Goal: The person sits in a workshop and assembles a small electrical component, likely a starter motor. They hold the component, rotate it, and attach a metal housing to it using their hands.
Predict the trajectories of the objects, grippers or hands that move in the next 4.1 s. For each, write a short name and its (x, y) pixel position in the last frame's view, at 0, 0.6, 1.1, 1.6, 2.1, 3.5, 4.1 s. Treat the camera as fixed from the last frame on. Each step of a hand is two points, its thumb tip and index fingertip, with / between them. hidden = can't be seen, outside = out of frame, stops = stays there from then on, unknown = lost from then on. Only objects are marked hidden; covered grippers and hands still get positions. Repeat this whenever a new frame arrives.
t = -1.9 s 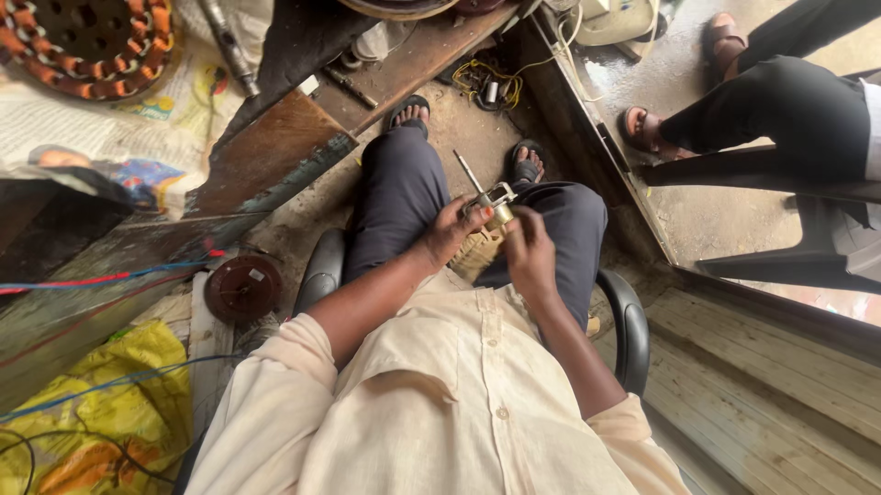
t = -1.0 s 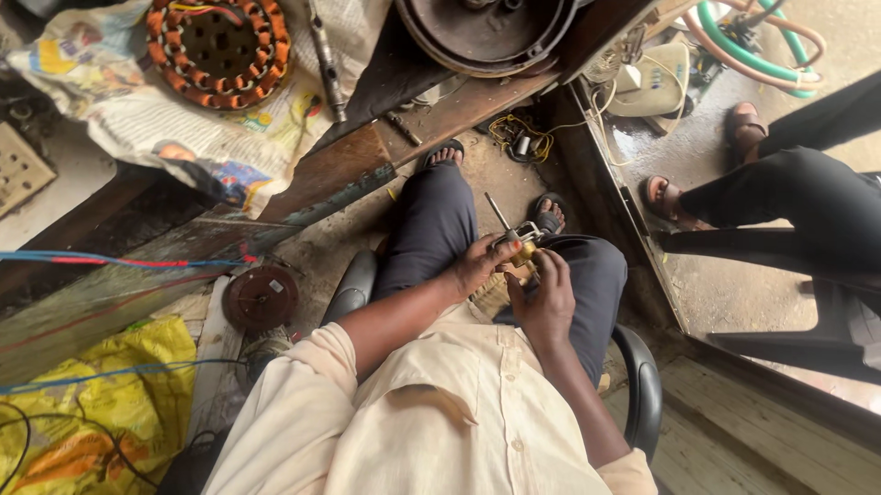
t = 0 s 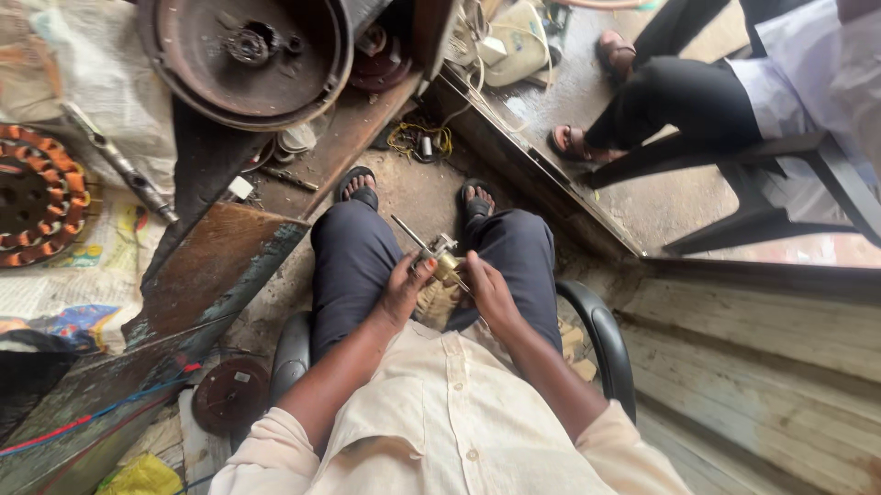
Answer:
motor rotor with shaft and end bracket: (442, 258) (460, 255) (472, 251) (440, 255) (436, 256) (437, 261) (482, 259)
left hand: (429, 255)/(438, 251) (458, 257)/(465, 246) (466, 256)/(474, 247) (430, 260)/(437, 251) (431, 259)/(439, 254) (441, 273)/(434, 242) (485, 271)/(481, 241)
right hand: (462, 257)/(456, 258) (480, 260)/(479, 256) (489, 252)/(475, 262) (451, 260)/(453, 252) (443, 280)/(452, 253) (443, 288)/(456, 257) (479, 284)/(492, 262)

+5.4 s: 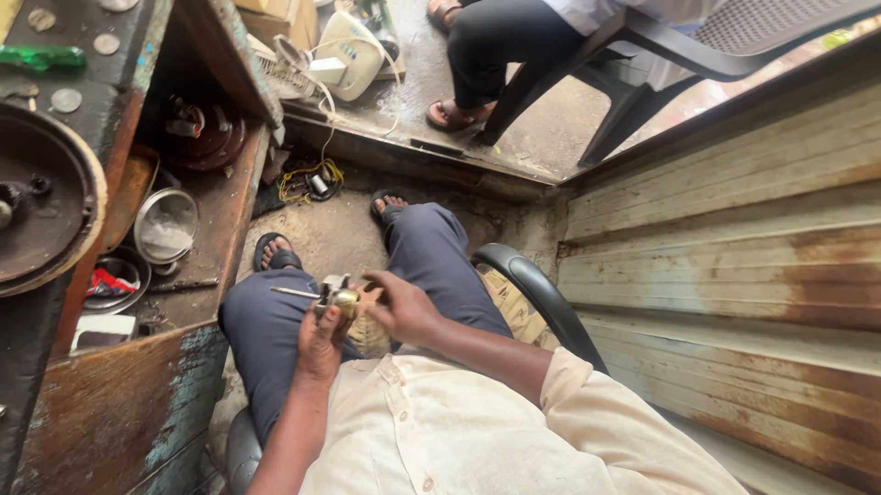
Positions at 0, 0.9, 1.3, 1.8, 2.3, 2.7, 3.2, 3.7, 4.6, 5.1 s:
motor rotor with shaft and end bracket: (340, 298) (367, 287) (388, 279) (399, 284) (394, 275) (391, 275) (393, 279) (394, 279) (360, 280) (351, 292)
left hand: (333, 312)/(338, 293) (364, 296)/(364, 281) (387, 286)/(388, 273) (393, 288)/(395, 269) (388, 283)/(394, 269) (388, 284)/(394, 269) (393, 288)/(395, 269) (391, 287)/(394, 270) (354, 307)/(354, 264) (347, 321)/(351, 272)
right hand: (361, 307)/(363, 278) (383, 296)/(382, 283) (401, 293)/(400, 281) (414, 280)/(403, 286) (414, 282)/(415, 277) (398, 310)/(409, 275) (405, 297)/(405, 284) (408, 288)/(403, 285) (384, 290)/(370, 294) (370, 312)/(362, 306)

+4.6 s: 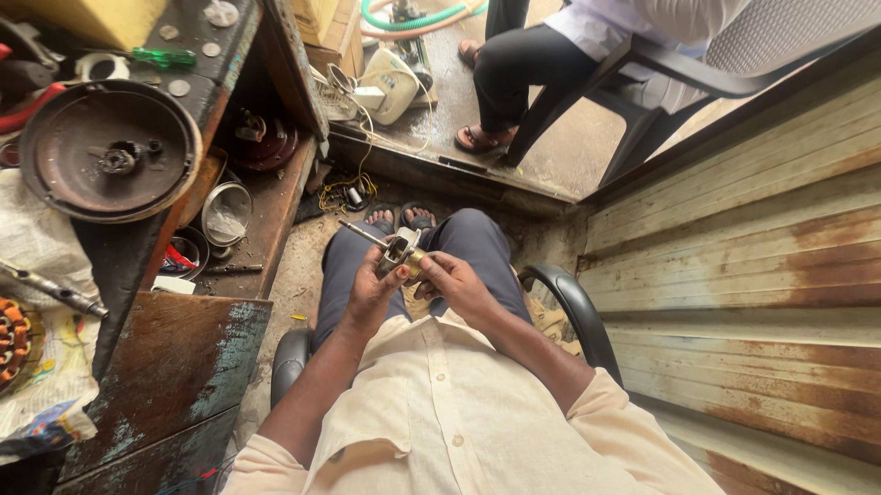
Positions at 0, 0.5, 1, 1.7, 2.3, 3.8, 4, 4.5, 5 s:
motor rotor with shaft and end bracket: (406, 253) (401, 257) (408, 238) (313, 210) (204, 204) (284, 246) (293, 244) (213, 208) (119, 218)
left hand: (403, 271)/(400, 241) (399, 276)/(400, 243) (409, 257)/(405, 224) (309, 229)/(292, 200) (189, 210)/(208, 204) (269, 246)/(268, 223) (279, 248)/(281, 230) (210, 220)/(209, 193) (199, 161)/(204, 157)
right hand: (427, 262)/(413, 269) (418, 274)/(408, 273) (428, 255)/(419, 245) (329, 239)/(318, 211) (260, 250)/(251, 190) (624, 47)/(586, 52) (627, 51)/(594, 54) (429, 108)/(429, 109) (390, 186)/(394, 165)

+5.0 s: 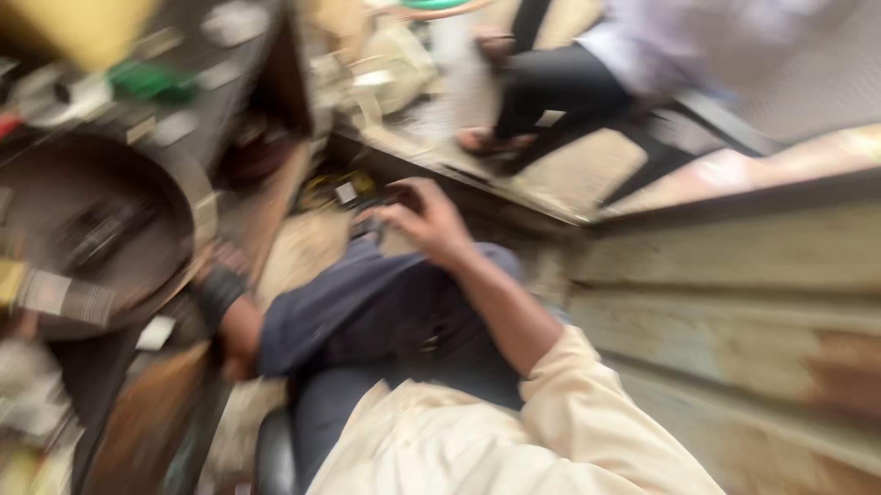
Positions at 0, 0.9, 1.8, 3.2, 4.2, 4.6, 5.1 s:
motor rotor with shaft and end bracket: (14, 285) (346, 305) (323, 245) (378, 395) (355, 403) (339, 379) (350, 363)
left hand: (151, 205)/(157, 180) (317, 299)/(350, 289) (313, 259)/(325, 241) (385, 431)/(370, 359) (342, 407)/(360, 367) (320, 393)/(338, 367) (338, 371)/(353, 354)
right hand: (392, 210)/(398, 183) (372, 236)/(382, 198) (339, 274)/(331, 240) (401, 428)/(410, 395) (378, 442)/(368, 392) (298, 388)/(276, 341) outside

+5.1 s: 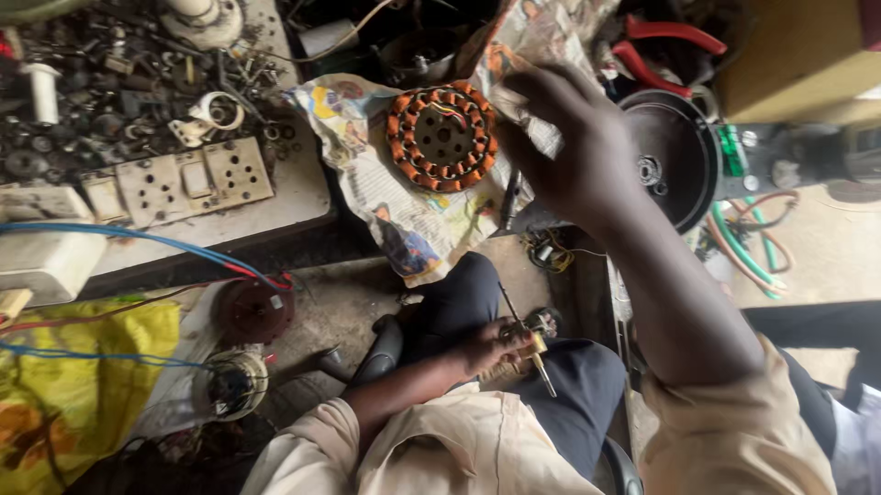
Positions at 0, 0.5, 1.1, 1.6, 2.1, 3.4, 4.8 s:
motor rotor with shaft and end bracket: (529, 341) (535, 336) (519, 309) (554, 323) (579, 339) (586, 347) (592, 339)
round spoked metal end housing: (418, 59) (532, 44) (646, 373) (605, 388) (605, 394) (608, 397) (584, 376)
left hand: (526, 335)/(528, 338) (529, 331)/(531, 335) (507, 300)/(517, 308) (547, 306)/(557, 320) (577, 320)/(583, 343) (587, 327)/(587, 349) (585, 303)/(610, 332)
right hand: (504, 128)/(509, 81) (557, 89)/(557, 58) (652, 380)/(647, 349) (606, 405)/(614, 365) (601, 411)/(621, 380) (611, 414)/(627, 389) (565, 412)/(570, 376)

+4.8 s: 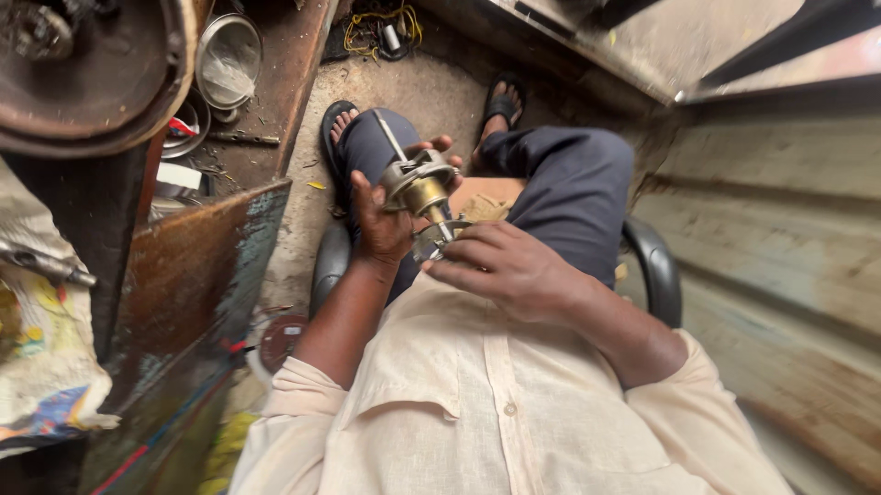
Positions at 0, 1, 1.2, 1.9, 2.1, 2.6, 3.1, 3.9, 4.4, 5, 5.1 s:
motor rotor with shaft and end bracket: (420, 186) (425, 171) (428, 173) (449, 174) (438, 173) (465, 170) (530, 268) (513, 223) (547, 197) (551, 195) (556, 196)
round spoked metal end housing: (443, 242) (513, 223) (484, 226) (480, 212) (470, 208) (502, 211) (581, 262) (546, 248) (569, 228) (587, 234) (587, 228)
left hand: (361, 176)/(431, 147) (385, 151)/(427, 138) (388, 153)/(431, 141) (409, 147)/(451, 148) (397, 150)/(440, 143) (424, 175)/(439, 136) (548, 321)/(537, 203) (523, 263)/(522, 166) (548, 231)/(550, 150) (553, 217)/(559, 145) (559, 216)/(565, 146)
right hand: (472, 284)/(428, 266) (538, 212)/(525, 181) (500, 216)/(496, 191) (489, 208)/(490, 173) (488, 227)/(505, 179) (488, 236)/(532, 189) (522, 298)/(635, 235) (514, 264)/(582, 240) (542, 246)/(602, 236) (551, 273)/(637, 250) (556, 254)/(609, 252)

